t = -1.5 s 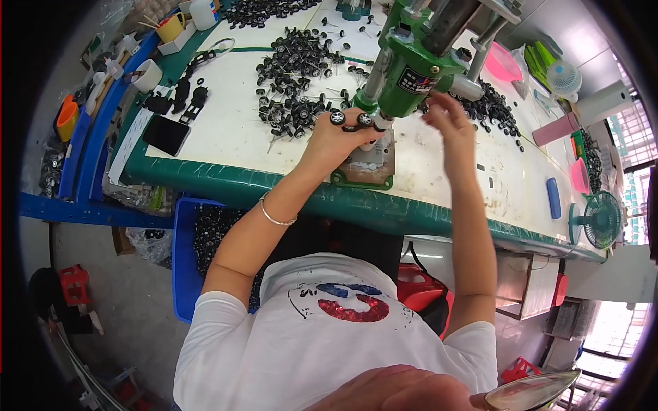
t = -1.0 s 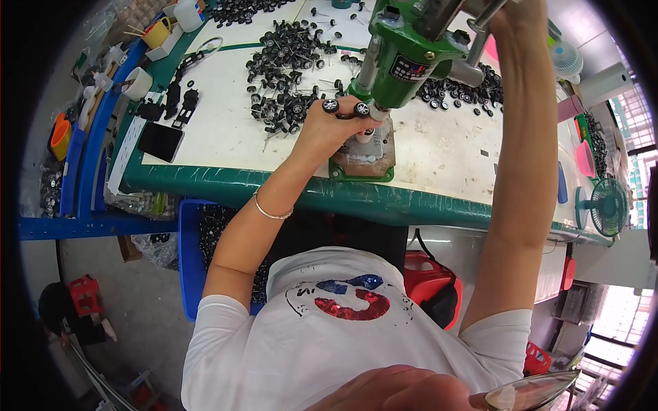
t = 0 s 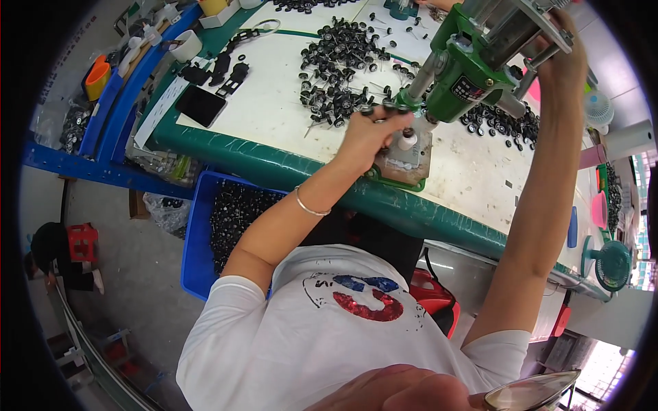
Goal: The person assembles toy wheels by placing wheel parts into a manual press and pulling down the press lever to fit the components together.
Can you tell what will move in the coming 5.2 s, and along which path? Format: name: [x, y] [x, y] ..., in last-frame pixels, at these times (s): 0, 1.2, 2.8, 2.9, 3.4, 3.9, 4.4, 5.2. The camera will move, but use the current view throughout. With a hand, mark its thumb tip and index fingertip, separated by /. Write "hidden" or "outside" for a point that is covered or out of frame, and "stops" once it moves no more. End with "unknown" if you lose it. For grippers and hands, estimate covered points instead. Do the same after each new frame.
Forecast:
metal press lever: [527, 79] [523, 72] [537, 86] [538, 88] [545, 103] [538, 66] [536, 66] [530, 67]
bunch of black toy wheels on axles: [378, 113] [336, 116] [397, 120] [398, 121] [398, 127] [320, 117] [305, 108] [338, 124]
black toy wheel: hidden [453, 129] [411, 140] [411, 140] hidden hidden hidden hidden
left hand: [407, 119]/[402, 122] [368, 120]/[365, 117] [418, 136]/[412, 129] [418, 136]/[412, 130] [417, 135]/[418, 128] [345, 109]/[340, 117] [315, 121]/[304, 113] [355, 132]/[355, 127]
right hand: [565, 12]/[548, 4] [457, 127]/[455, 120] unknown

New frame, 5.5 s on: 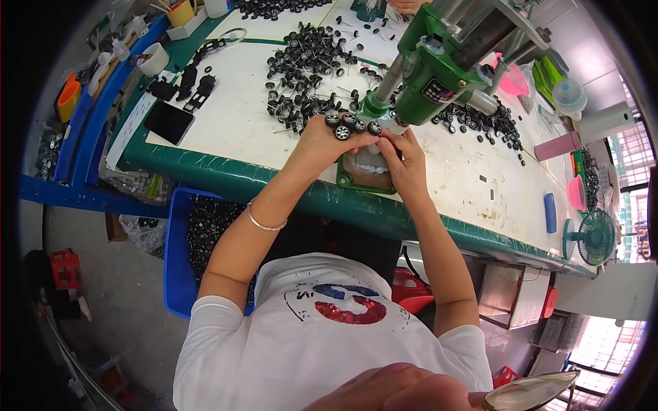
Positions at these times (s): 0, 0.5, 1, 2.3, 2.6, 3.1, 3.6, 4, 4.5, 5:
metal press lever: [501, 70] [501, 70] [515, 84] [508, 63] [497, 75] stops
bunch of black toy wheels on axles: [347, 126] [368, 121] [367, 122] [357, 117] [261, 187] hidden hidden hidden hidden hidden
bunch of black toy wheels on axles: hidden hidden hidden hidden hidden hidden hidden [304, 127] [351, 124] [349, 132]
black toy wheel: hidden hidden hidden hidden hidden hidden hidden [421, 130] [377, 139] [378, 139]
left hand: [375, 141]/[368, 138] [395, 138]/[386, 133] [392, 140]/[383, 132] [381, 133]/[370, 130] [285, 205]/[280, 193] [250, 160]/[251, 151] [293, 125]/[293, 120] [302, 121]/[302, 116] [351, 132]/[349, 127] [341, 183]/[339, 182]
right hand: [378, 143]/[377, 132] [475, 104]/[469, 92] [548, 4]/[543, 16] [530, 23]/[514, 11] [526, 65]/[515, 58] [413, 133]/[415, 122] [403, 130]/[403, 123] [411, 129]/[409, 119] [383, 150]/[381, 136] [407, 142]/[406, 128]

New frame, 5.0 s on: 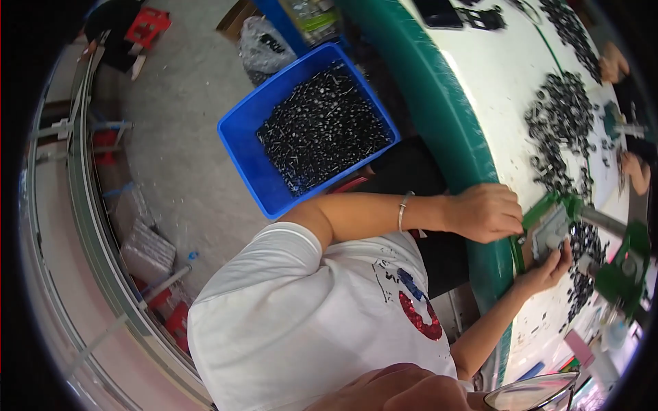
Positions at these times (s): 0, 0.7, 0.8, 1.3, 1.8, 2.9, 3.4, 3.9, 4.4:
bunch of black toy wheels on axles: [557, 212] [551, 221] [562, 229] [568, 234] [568, 237] [550, 172] [540, 140] [554, 186] [561, 221]
black toy wheel: hidden hidden hidden hidden hidden hidden [574, 240] [567, 249] [559, 242]
left hand: [514, 231]/[515, 231] [543, 224]/[544, 217] [554, 230]/[556, 224] [565, 246]/[567, 242] [566, 246]/[568, 243] [553, 173]/[558, 168] [546, 164]/[544, 155] [554, 206]/[558, 197] [559, 236]/[561, 229]

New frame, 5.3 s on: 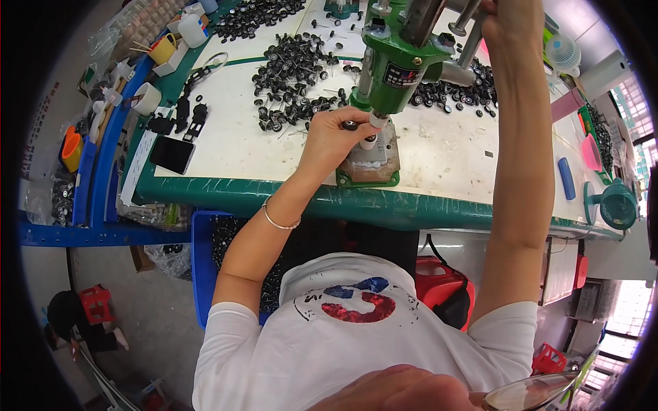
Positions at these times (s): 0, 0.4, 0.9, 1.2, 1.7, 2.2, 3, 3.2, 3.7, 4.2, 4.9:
metal press lever: [473, 41] [481, 49] [488, 60] [465, 34] [468, 35] [468, 35] [468, 35] [468, 35] [468, 35] [474, 43] [478, 44]
bunch of black toy wheels on axles: [353, 125] [352, 127] [355, 132] [332, 117] [287, 134] [292, 124] [332, 126] [341, 124] [354, 123] stops
black toy wheel: hidden hidden hidden hidden [412, 98] [395, 117] [370, 135] [370, 137] [370, 137] [370, 137] hidden
left hand: [375, 130]/[375, 122] [375, 131]/[376, 124] [377, 132]/[378, 124] [348, 115]/[347, 104] [300, 131]/[296, 129] [310, 123]/[308, 119] [352, 131]/[348, 127] [360, 129]/[357, 125] [376, 130]/[374, 123] [377, 130]/[375, 123] [372, 128]/[372, 110]

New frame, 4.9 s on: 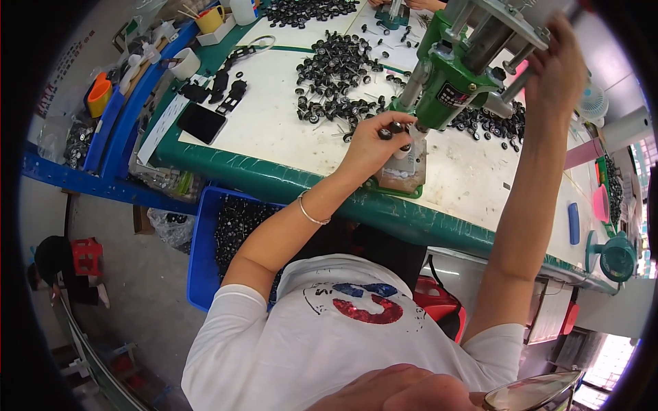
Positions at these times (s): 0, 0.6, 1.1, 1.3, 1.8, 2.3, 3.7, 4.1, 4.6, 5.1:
metal press lever: [520, 81] [510, 72] [510, 72] [510, 72] [510, 72] [510, 72] [520, 84] [523, 86] [533, 103] [514, 75]
bunch of black toy wheels on axles: [391, 130] [337, 132] [334, 120] [333, 118] [346, 134] [349, 118] [390, 124] [389, 124] [389, 129] [335, 118]
black toy wheel: hidden hidden [466, 134] [467, 139] [405, 146] [405, 146] [405, 146] [405, 146] [405, 146] hidden
left hand: [407, 139]/[409, 122] [345, 140]/[342, 131] [351, 130]/[345, 127] [348, 123]/[347, 118] [346, 140]/[351, 129] [362, 127]/[360, 117] [409, 142]/[408, 131] [408, 143]/[406, 130] [409, 144]/[407, 137] [360, 122]/[353, 121]
right hand: [561, 21]/[550, 32] [470, 112]/[470, 109] [460, 132]/[463, 130] [458, 136]/[460, 132] [403, 152]/[403, 140] [424, 152]/[426, 132] [575, 14]/[558, 12] unknown

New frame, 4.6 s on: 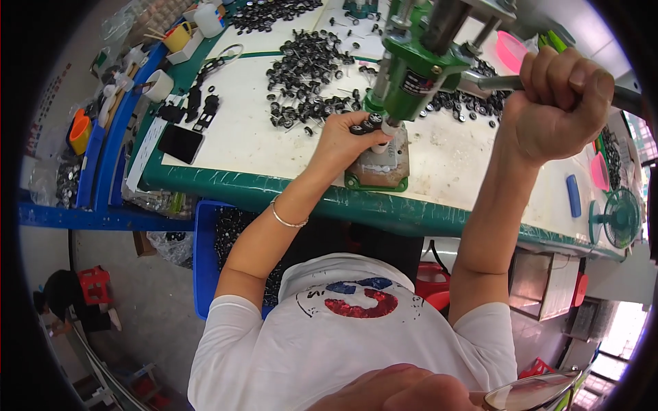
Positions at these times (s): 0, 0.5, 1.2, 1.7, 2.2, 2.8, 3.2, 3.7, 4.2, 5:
metal press lever: [512, 83] [491, 52] [489, 48] [489, 48] [489, 48] [489, 48] [489, 48] [489, 48] [495, 54] [524, 87]
bunch of black toy wheels on axles: [366, 124] [310, 120] [312, 134] [328, 123] [345, 121] [350, 124] [364, 123] [370, 125] [368, 122] [366, 129]
black toy wheel: hidden hidden [423, 107] [416, 118] [395, 131] [379, 139] stops
left hand: [388, 138]/[386, 129] [336, 120]/[329, 120] [321, 116]/[325, 114] [343, 122]/[342, 117] [362, 126]/[362, 122] [367, 128]/[366, 123] [379, 132]/[377, 127] [390, 136]/[389, 125] stops
right hand: [602, 71]/[572, 89] outside [431, 113]/[431, 107] [425, 112]/[418, 111] [395, 125]/[392, 124] [383, 137]/[379, 128] [380, 147]/[383, 127] [516, 15]/[497, 5] unknown

